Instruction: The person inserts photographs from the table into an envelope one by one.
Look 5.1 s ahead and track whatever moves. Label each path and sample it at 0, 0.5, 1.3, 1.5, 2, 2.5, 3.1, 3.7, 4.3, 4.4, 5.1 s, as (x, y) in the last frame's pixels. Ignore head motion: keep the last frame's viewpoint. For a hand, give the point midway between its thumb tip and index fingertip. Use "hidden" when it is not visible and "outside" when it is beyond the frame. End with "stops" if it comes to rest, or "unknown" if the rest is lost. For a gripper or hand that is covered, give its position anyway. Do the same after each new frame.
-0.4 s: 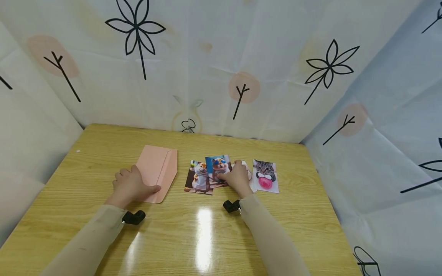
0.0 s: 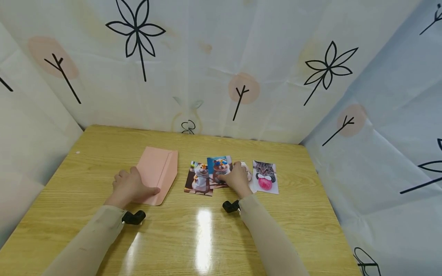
pink envelope: (157, 174) (163, 176) (166, 175) (165, 176) (166, 176) (166, 178) (167, 178) (168, 174) (175, 167) (174, 167) (180, 178)
blue photo of animal in sunglasses: (220, 170) (220, 170) (220, 170) (220, 169) (220, 169) (220, 169) (220, 170) (217, 165) (203, 163) (199, 164) (205, 169)
left hand: (145, 183) (149, 185) (153, 180) (153, 181) (154, 181) (151, 187) (149, 190) (150, 181) (159, 177) (159, 177) (171, 186)
right hand: (225, 170) (224, 171) (224, 170) (224, 169) (224, 169) (224, 170) (226, 169) (226, 162) (212, 164) (209, 165) (212, 169)

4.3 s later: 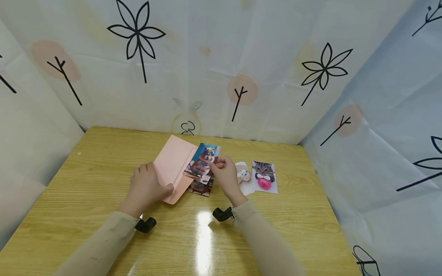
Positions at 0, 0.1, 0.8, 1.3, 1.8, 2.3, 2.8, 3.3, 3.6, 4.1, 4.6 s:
pink envelope: (175, 167) (174, 167) (180, 178) (181, 178) (177, 178) (177, 173) (178, 165) (178, 164) (179, 164) (177, 163) (181, 166)
blue photo of animal in sunglasses: (202, 163) (199, 164) (204, 169) (206, 172) (204, 172) (202, 171) (197, 168) (196, 167) (196, 166) (195, 166) (193, 168)
left hand: (159, 177) (159, 176) (172, 186) (173, 187) (166, 186) (164, 179) (167, 173) (167, 173) (168, 173) stops
right hand: (211, 164) (209, 165) (212, 168) (214, 171) (213, 172) (211, 171) (206, 168) (202, 166) (202, 166) (200, 169) (194, 168)

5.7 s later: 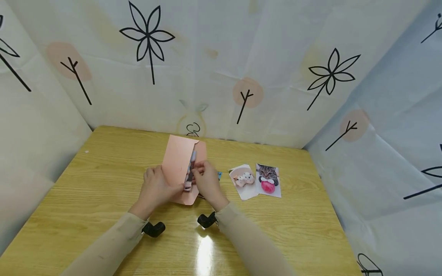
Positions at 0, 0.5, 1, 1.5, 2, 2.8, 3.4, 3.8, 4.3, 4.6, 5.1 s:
pink envelope: (182, 168) (181, 168) (175, 170) (172, 170) (172, 171) (174, 171) (174, 171) (176, 171) (179, 172) stops
blue photo of animal in sunglasses: (191, 169) (189, 170) (181, 169) (180, 169) (180, 170) (181, 171) (182, 171) (183, 172) (186, 174) (185, 176) (184, 183)
photo of white and orange cat: (219, 176) (219, 176) (219, 176) (204, 184) (204, 182) (208, 178) (214, 170) (221, 154) (210, 157) (206, 161) (201, 169)
left hand: (171, 178) (169, 180) (162, 180) (160, 181) (160, 182) (161, 182) (161, 182) (162, 183) (165, 183) stops
right hand: (191, 168) (188, 171) (204, 166) (215, 171) (214, 174) (214, 178) (222, 164) (236, 152) (225, 155) (219, 158) (211, 162)

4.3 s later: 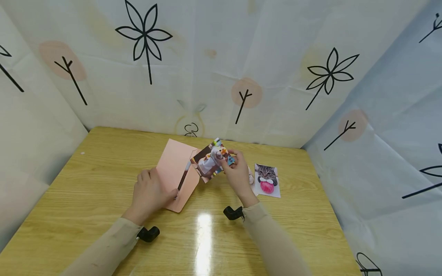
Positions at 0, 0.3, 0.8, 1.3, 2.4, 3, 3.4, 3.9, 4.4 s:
blue photo of animal in sunglasses: (184, 175) (184, 177) (183, 184) hidden hidden hidden hidden hidden hidden
photo of white and orange cat: (211, 160) (207, 164) (201, 172) (198, 179) (195, 185) (191, 185) (190, 184) (184, 182) (179, 180)
left hand: (164, 184) (164, 184) (166, 185) (167, 184) (170, 188) (171, 190) (169, 188) (165, 187) (162, 185)
right hand: (224, 155) (218, 159) (210, 163) (204, 167) (201, 169) (196, 172) (197, 170) (221, 166) (254, 170)

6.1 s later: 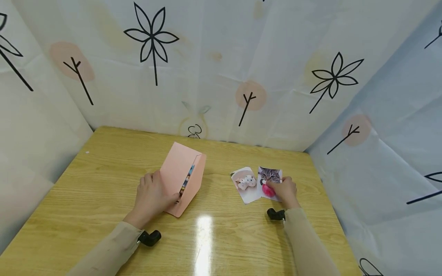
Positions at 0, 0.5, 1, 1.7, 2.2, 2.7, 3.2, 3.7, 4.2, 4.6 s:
photo of tabby cat with pink ball: (270, 183) (270, 180) (256, 172) (229, 167) (215, 167) (208, 166) (203, 169) (199, 174) (199, 179) (197, 180)
right hand: (275, 183) (280, 176) (266, 167) (239, 166) (225, 167) (218, 166) (212, 170) (209, 175) (207, 178) (203, 176)

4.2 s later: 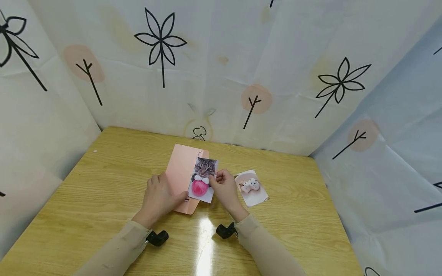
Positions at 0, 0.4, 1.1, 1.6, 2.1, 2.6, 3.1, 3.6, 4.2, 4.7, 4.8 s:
pink envelope: (183, 176) (183, 176) (187, 177) (188, 178) (190, 178) (190, 180) (186, 181) (182, 180) (179, 180) stops
photo of tabby cat with pink ball: (203, 180) (201, 181) (200, 183) (197, 183) (196, 186) (196, 186) (192, 184) (188, 181) (184, 182) (180, 183) (180, 183)
left hand: (173, 188) (173, 188) (175, 189) (177, 190) (178, 191) (177, 191) (173, 192) (168, 191) (164, 191) stops
right hand: (211, 179) (207, 177) (205, 179) (201, 180) (197, 180) (199, 181) (216, 176) (243, 176) (252, 181) stops

